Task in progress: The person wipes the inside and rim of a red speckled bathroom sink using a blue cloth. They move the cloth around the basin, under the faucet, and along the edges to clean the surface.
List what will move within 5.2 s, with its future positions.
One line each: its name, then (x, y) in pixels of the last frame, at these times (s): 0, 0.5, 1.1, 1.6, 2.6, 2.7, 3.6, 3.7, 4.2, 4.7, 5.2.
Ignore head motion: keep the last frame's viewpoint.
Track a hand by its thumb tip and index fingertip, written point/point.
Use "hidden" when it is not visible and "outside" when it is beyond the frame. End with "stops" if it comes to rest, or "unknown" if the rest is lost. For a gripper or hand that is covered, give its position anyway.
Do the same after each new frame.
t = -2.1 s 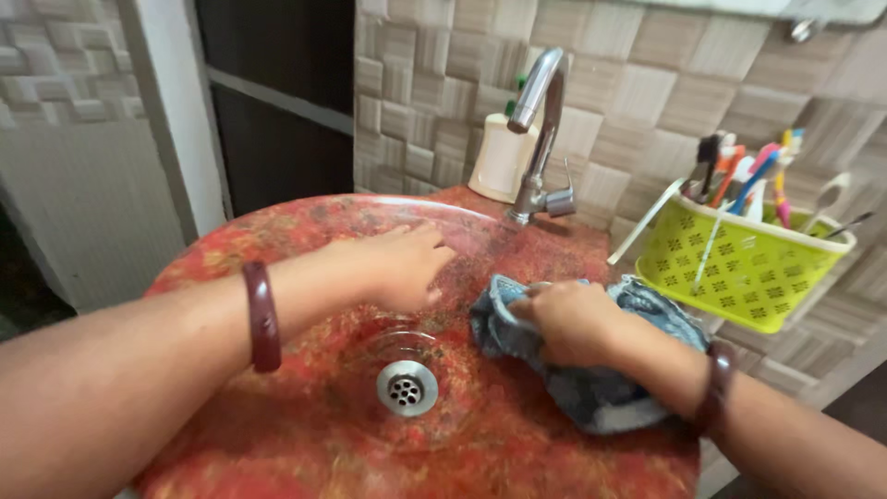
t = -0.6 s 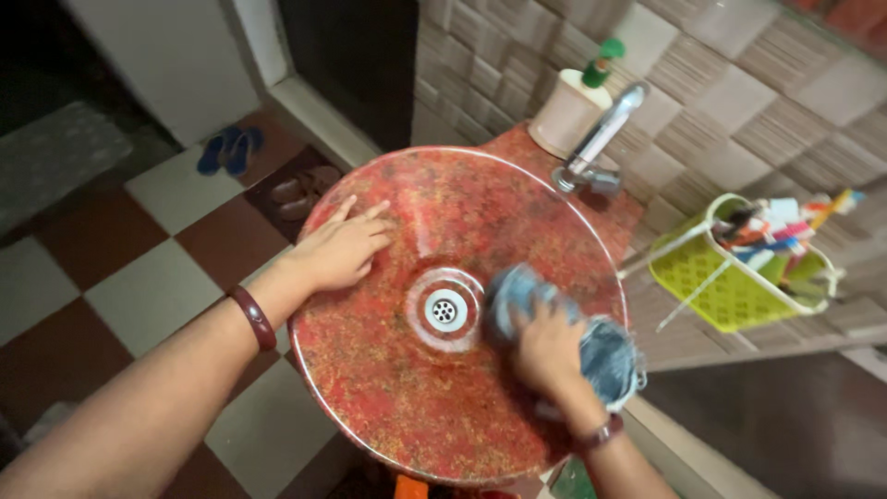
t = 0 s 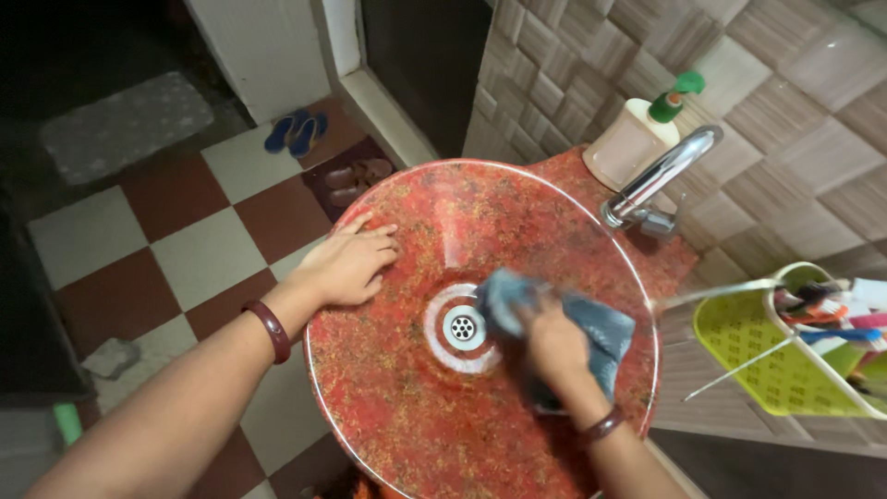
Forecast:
blue cloth: (561, 333) (503, 352) (542, 326) (482, 326) (528, 342) (546, 329) (451, 335) (501, 310) (545, 276) (557, 250) (533, 191)
left hand: (377, 281)/(394, 259) (372, 263)/(389, 246) (406, 242)/(413, 241) (407, 213)/(410, 219) (408, 216)/(407, 218) (410, 218)/(407, 221) (432, 210)/(452, 206) (469, 187)/(490, 189) (532, 169)/(530, 169) (550, 136)/(548, 141) (553, 117)/(559, 118)
right hand: (527, 330)/(516, 298) (476, 361)/(458, 330) (486, 325)/(483, 304) (446, 335)/(457, 307) (492, 353)/(490, 323) (508, 326)/(522, 306) (450, 334)/(517, 295) (527, 300)/(600, 282) (558, 281)/(589, 267) (596, 247)/(649, 255) (568, 182)/(612, 200)

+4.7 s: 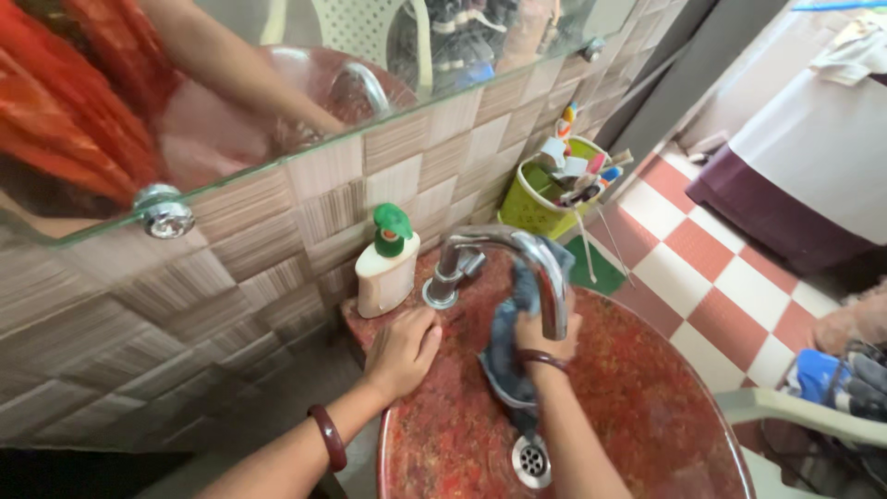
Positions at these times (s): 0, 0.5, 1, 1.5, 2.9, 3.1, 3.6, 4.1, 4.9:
blue cloth: (517, 340) (460, 353) (456, 341) (477, 308) (479, 342) (446, 367) (449, 374) (429, 397) (447, 420)
left hand: (437, 331)/(430, 332) (430, 325)/(423, 319) (426, 326)/(421, 296) (422, 323)/(420, 306) (419, 311)/(421, 305) (417, 308)/(420, 301) (415, 308)/(416, 300) (387, 316)/(373, 298) (397, 288)/(370, 297)
right hand: (522, 308)/(535, 272) (459, 319)/(487, 287) (458, 333)/(485, 289) (474, 360)/(483, 266) (472, 314)/(491, 282) (428, 362)/(437, 316) (424, 370)/(425, 324) (411, 405)/(402, 360) (433, 453)/(417, 406)

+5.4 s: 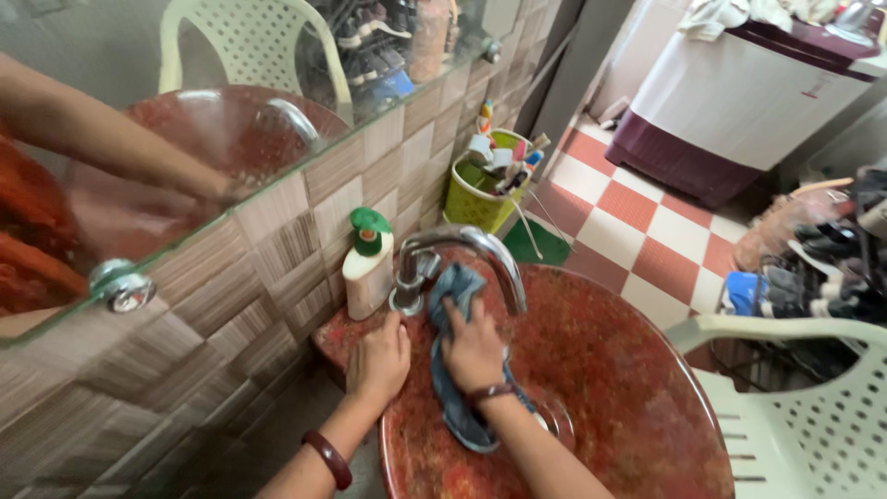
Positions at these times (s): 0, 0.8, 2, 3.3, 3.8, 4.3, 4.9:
blue cloth: (460, 358) (481, 353) (493, 475) outside outside outside outside
left hand: (404, 328)/(401, 323) (405, 331)/(400, 324) (403, 337)/(403, 330) (454, 379)/(456, 367) stops
right hand: (447, 340)/(448, 303) (454, 338)/(450, 303) (467, 468)/(442, 431) outside/(489, 490) (476, 498)/(493, 477) outside/(551, 489) outside/(510, 470)

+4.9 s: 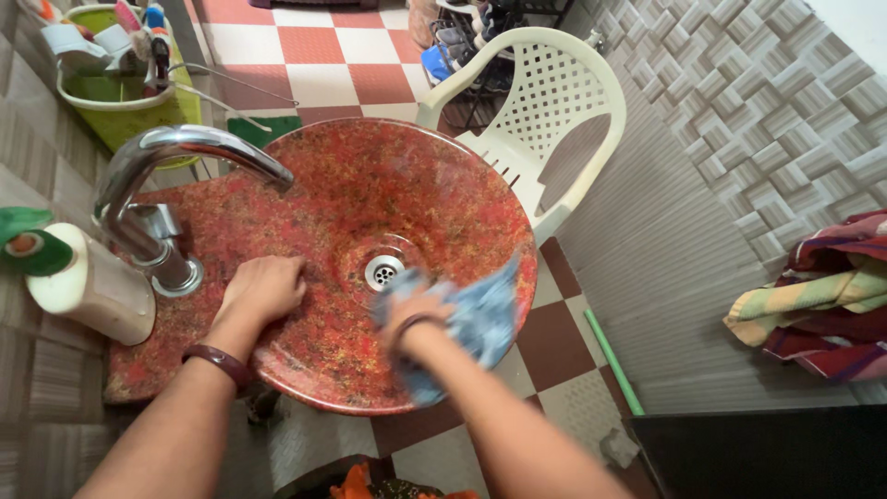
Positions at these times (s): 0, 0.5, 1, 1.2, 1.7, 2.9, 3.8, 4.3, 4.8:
blue cloth: (455, 322) (480, 296) (486, 271) (375, 351) (387, 340) (354, 341) (331, 292) (352, 286) (343, 268)
left hand: (299, 280)/(295, 274) (299, 281)/(295, 275) (301, 277)/(295, 273) (303, 275)/(298, 272) (303, 273)/(299, 271) (301, 253)/(295, 242) (361, 309)/(329, 272) (370, 305)/(343, 269) (350, 294)/(338, 257)
right hand: (388, 351)/(402, 295) (427, 300)/(429, 284) (449, 279)/(444, 257) (335, 360)/(330, 319) (352, 345)/(341, 308) (322, 322)/(315, 274) (460, 339)/(459, 309) (465, 326)/(465, 311) (460, 323)/(464, 311)

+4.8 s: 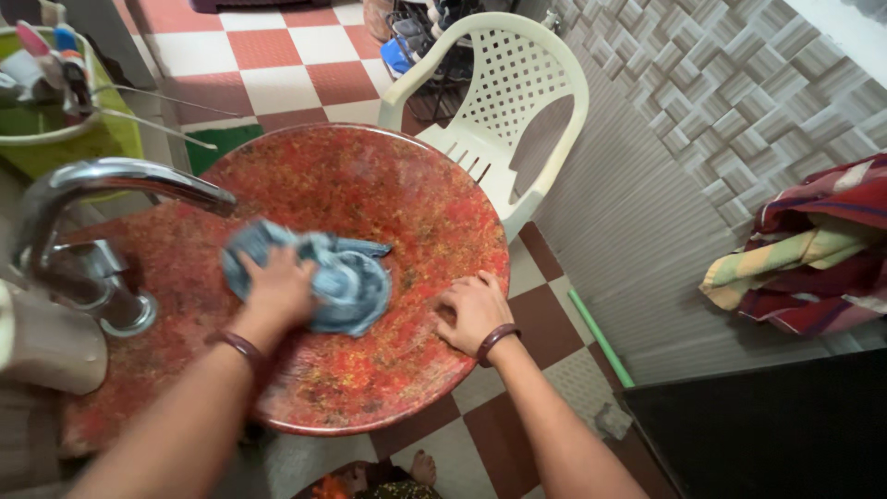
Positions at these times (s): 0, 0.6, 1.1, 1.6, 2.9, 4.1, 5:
blue cloth: (312, 277) (291, 244) (316, 244) (352, 267) (355, 237) (432, 236) (425, 230)
left hand: (322, 302)/(306, 266) (296, 260)/(285, 227) (310, 261)/(306, 223) (347, 298)/(344, 259) (351, 240)/(352, 212) (411, 228)/(425, 207) (419, 233)/(429, 204)

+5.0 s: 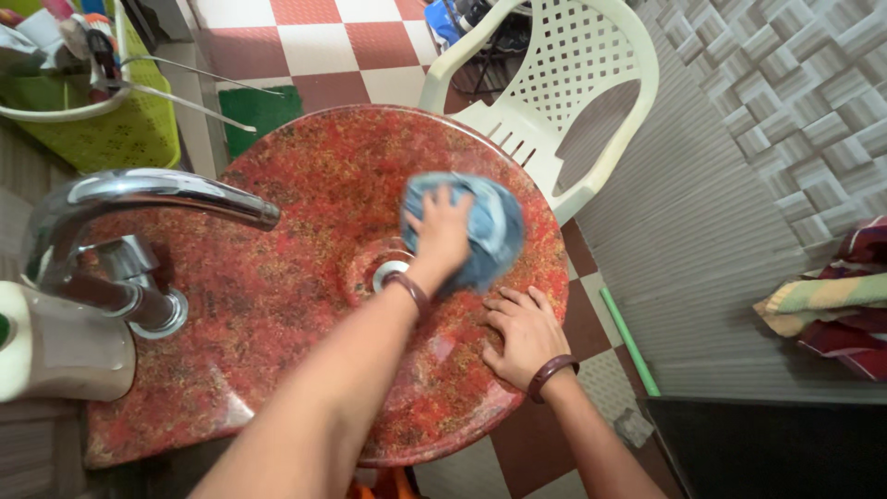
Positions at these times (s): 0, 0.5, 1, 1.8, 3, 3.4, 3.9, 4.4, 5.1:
blue cloth: (464, 229) (442, 186) (407, 171) (508, 232) (441, 382) (345, 393) (434, 377) (529, 332) (456, 389)
left hand: (457, 232)/(470, 201) (447, 168)/(449, 158) (410, 168)/(421, 142) (501, 226)/(527, 200) (420, 348)/(440, 312) (296, 302)/(303, 291) (299, 346)/(296, 345) (298, 348)/(299, 345) (291, 344)/(296, 344)
right hand: (485, 346)/(482, 323) (485, 348)/(482, 323) (481, 348)/(479, 321) (478, 347)/(479, 324) (436, 380)/(411, 281) (324, 454)/(317, 362) (422, 411)/(402, 341) (556, 363)/(497, 316) (475, 429)/(424, 382)

